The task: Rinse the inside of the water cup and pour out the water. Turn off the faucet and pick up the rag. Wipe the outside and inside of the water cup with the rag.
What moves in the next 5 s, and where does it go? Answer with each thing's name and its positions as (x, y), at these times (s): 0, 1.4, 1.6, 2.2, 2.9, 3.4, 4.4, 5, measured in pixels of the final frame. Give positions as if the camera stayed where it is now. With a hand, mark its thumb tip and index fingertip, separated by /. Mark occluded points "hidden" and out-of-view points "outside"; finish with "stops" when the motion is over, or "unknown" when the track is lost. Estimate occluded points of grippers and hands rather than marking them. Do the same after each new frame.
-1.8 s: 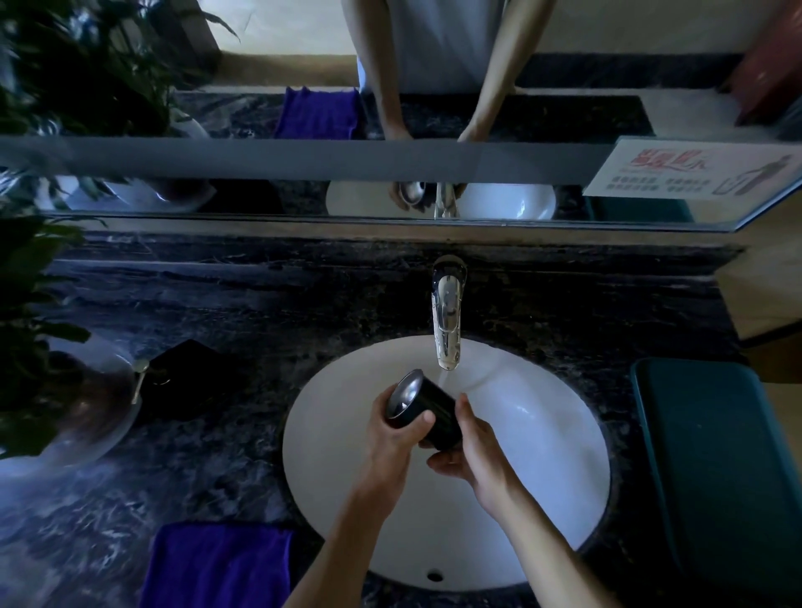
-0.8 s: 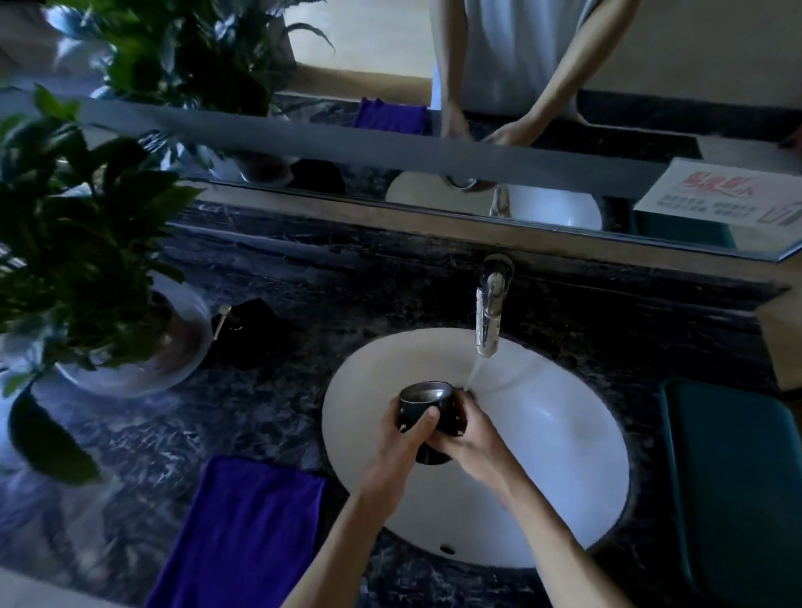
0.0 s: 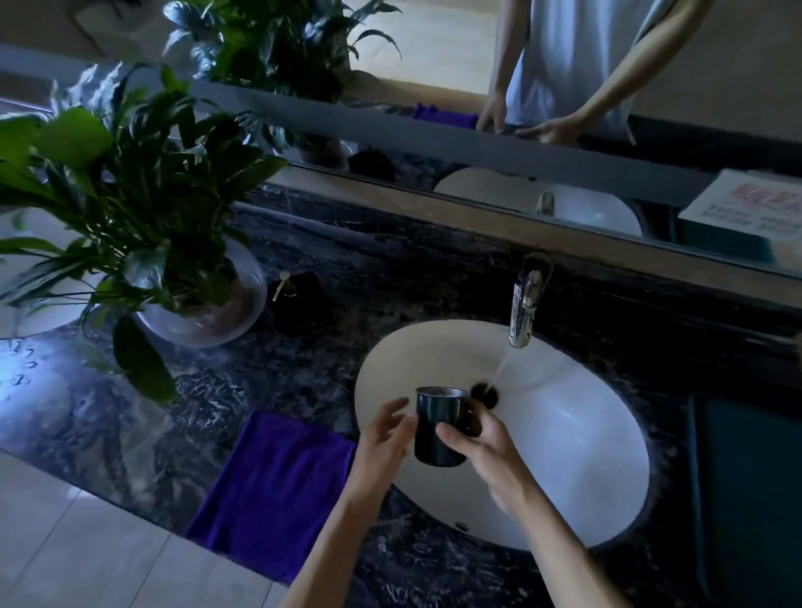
dark green metal cup: (441, 427) (439, 383) (442, 381) (442, 386) (415, 425) (409, 444) (503, 412) (525, 410)
round steel cup lid: (441, 392) (436, 351) (440, 348) (439, 353) hidden hidden hidden hidden
purple rag: (276, 494) (276, 494) (276, 494) (276, 494) (276, 494) (277, 480) (458, 416) (476, 421)
left hand: (412, 413)/(415, 402) (449, 384)/(437, 370) (457, 380)/(439, 370) (458, 385)/(435, 370) (315, 456)/(278, 432) (313, 462)/(305, 446) (463, 378)/(478, 362) (485, 359)/(526, 372)
right hand: (434, 426)/(441, 400) (534, 304)/(528, 319) (529, 313)/(524, 329) (508, 336)/(499, 357) (422, 416)/(414, 397) (415, 434)/(407, 414) (506, 391)/(492, 375) (544, 386)/(522, 374)

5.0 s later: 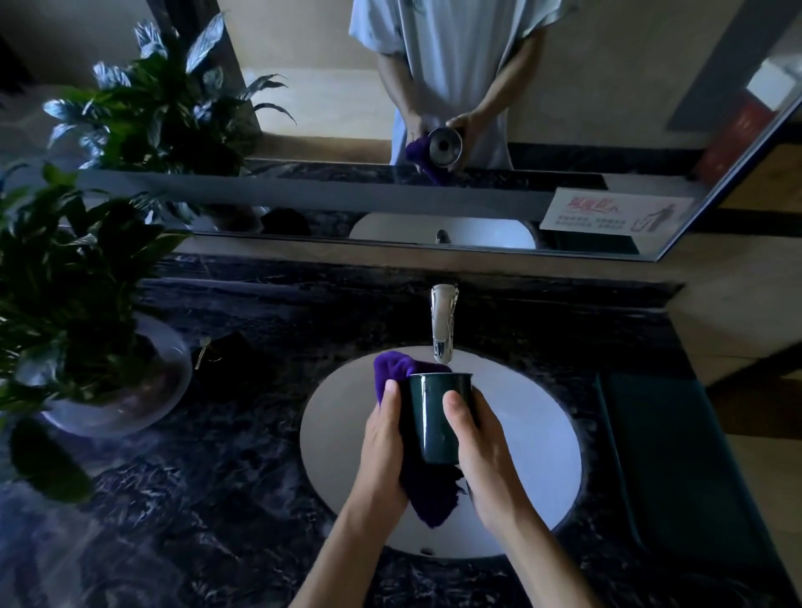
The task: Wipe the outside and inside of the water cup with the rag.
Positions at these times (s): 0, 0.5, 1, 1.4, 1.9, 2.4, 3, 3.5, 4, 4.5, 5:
dark green metal cup: (440, 419) (461, 397) (454, 399) (454, 402) (455, 395) (454, 399) (440, 399) (447, 395) (434, 405) (434, 410) (431, 416)
round steel cup lid: hidden hidden (450, 359) (447, 359) (452, 357) (450, 356) (429, 364) (448, 374) (442, 383) (436, 392) (430, 400)
purple rag: (416, 441) (434, 433) (434, 437) (435, 446) (435, 439) (440, 453) (469, 393) (486, 375) (459, 379) (455, 391) (457, 418)
left hand: (398, 381)/(437, 384) (423, 387)/(450, 384) (423, 385)/(443, 377) (412, 379)/(453, 376) (416, 373)/(450, 381) (416, 369)/(419, 366) (475, 392)/(444, 350) (489, 412)/(438, 338) (480, 419)/(441, 346) (472, 431)/(443, 364) (463, 453)/(446, 383)
right hand: (448, 393)/(434, 387) (439, 398)/(466, 382) (465, 393)/(465, 374) (470, 393)/(452, 374) (452, 406)/(466, 372) (465, 395)/(456, 379) (498, 374)/(451, 363) (501, 364)/(472, 371) (473, 404)/(464, 361) (452, 400)/(453, 397) (453, 422)/(445, 404)

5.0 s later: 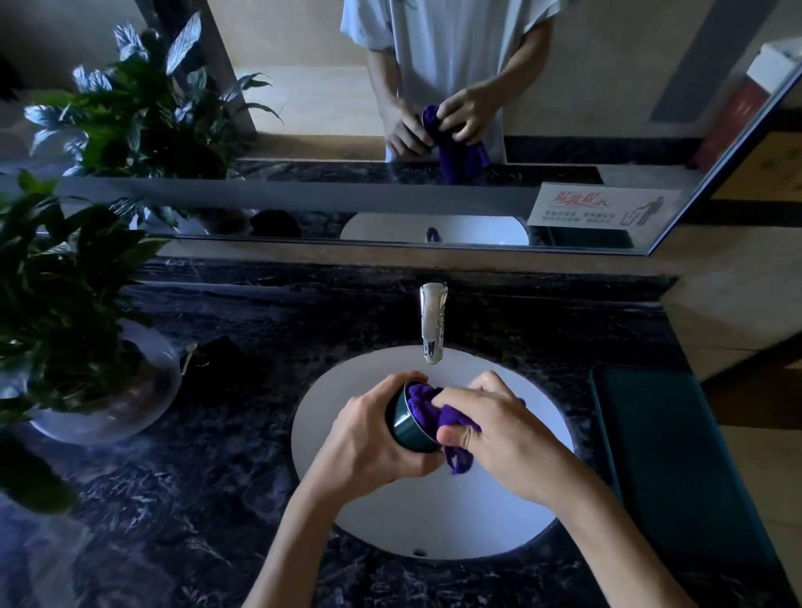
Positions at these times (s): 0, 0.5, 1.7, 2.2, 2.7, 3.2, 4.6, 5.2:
dark green metal cup: (414, 420) (412, 425) (452, 451) (459, 458) (469, 468) (449, 422) (426, 442) (447, 433)
round steel cup lid: (412, 404) (420, 415) (494, 421) (486, 391) (471, 385) (408, 365) (423, 378) (424, 360)
purple rag: (444, 420) (495, 425) (520, 482) (531, 475) (526, 438) (561, 376) (470, 428) (506, 488)
left hand: (445, 457)/(429, 386) (444, 460)/(418, 377) (475, 497)/(464, 414) unknown
right hand: (435, 425)/(428, 407) (502, 373)/(480, 371) (514, 408)/(523, 428) (493, 388)/(503, 413) (512, 369)/(506, 379) (692, 322)/(598, 330) (495, 463)/(488, 488) (455, 450)/(492, 463)

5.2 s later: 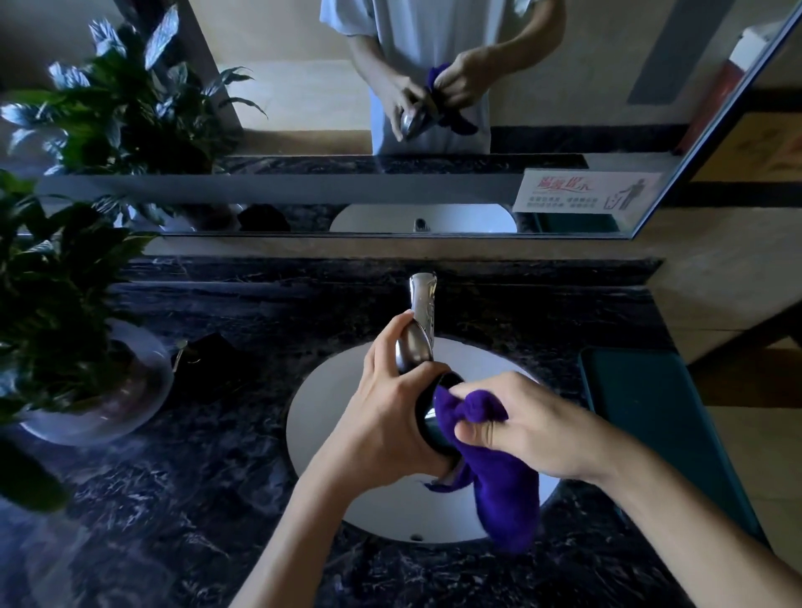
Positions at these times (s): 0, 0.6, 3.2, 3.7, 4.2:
dark green metal cup: (436, 416) (450, 430) hidden hidden (311, 498)
round steel cup lid: (412, 346) (421, 371) hidden hidden (357, 432)
purple rag: (493, 464) (522, 461) (536, 386) (481, 430) (429, 471)
left hand: (462, 463)/(460, 381) (491, 474)/(475, 369) unknown
right hand: (444, 431)/(479, 440) (429, 396)/(455, 410) (572, 327)/(536, 325) unknown

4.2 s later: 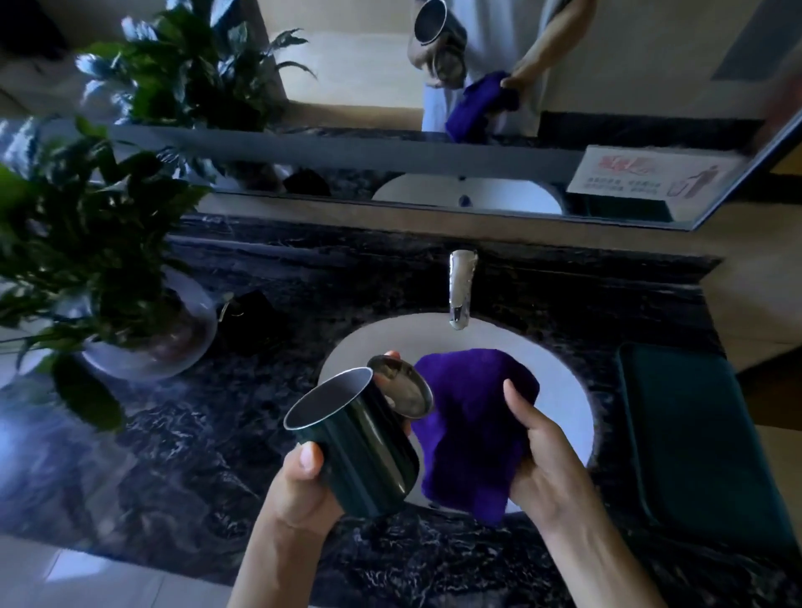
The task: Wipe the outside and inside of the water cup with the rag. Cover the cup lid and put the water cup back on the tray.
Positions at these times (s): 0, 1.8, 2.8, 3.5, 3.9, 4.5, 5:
dark green metal cup: (353, 441) outside (544, 596) (557, 572) (554, 582) (504, 456) (662, 478)
round steel cup lid: (401, 386) (558, 602) (691, 538) (569, 557) (551, 545) (512, 440) (667, 458)
purple rag: (474, 426) (579, 589) stops
left hand: (353, 423)/(402, 378) outside/(532, 571) outside/(556, 515) outside/(569, 499) outside/(538, 473) (537, 490)/(499, 399) (643, 478)/(638, 449)
right hand: (499, 379)/(460, 384) (549, 592)/(560, 544) (706, 534)/(726, 582) (609, 526)/(629, 569) (607, 511)/(571, 510) (553, 454)/(525, 423) (701, 471)/(683, 459)

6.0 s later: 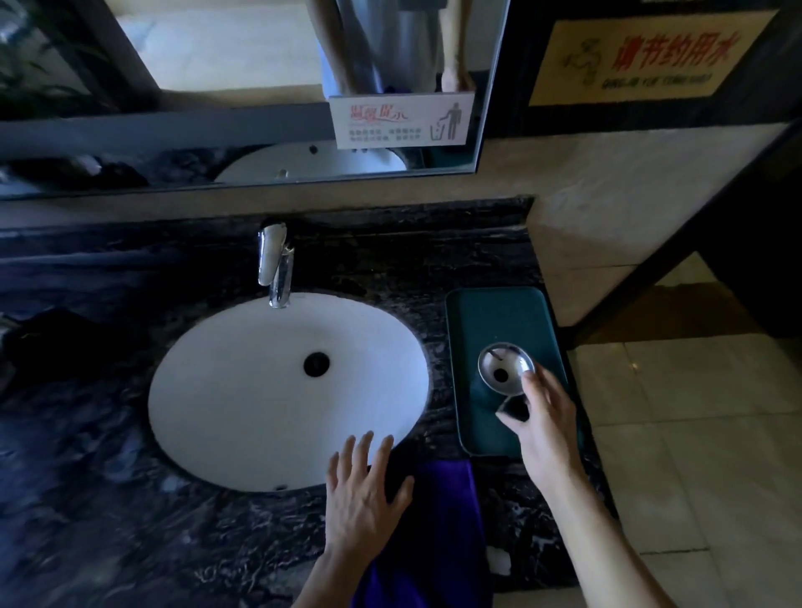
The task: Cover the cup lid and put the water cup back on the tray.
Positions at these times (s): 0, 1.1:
dark green metal cup: (503, 380) (521, 356)
round steel cup lid: (505, 369) (526, 344)
right hand: (525, 370)/(514, 359) (543, 345)/(543, 344)

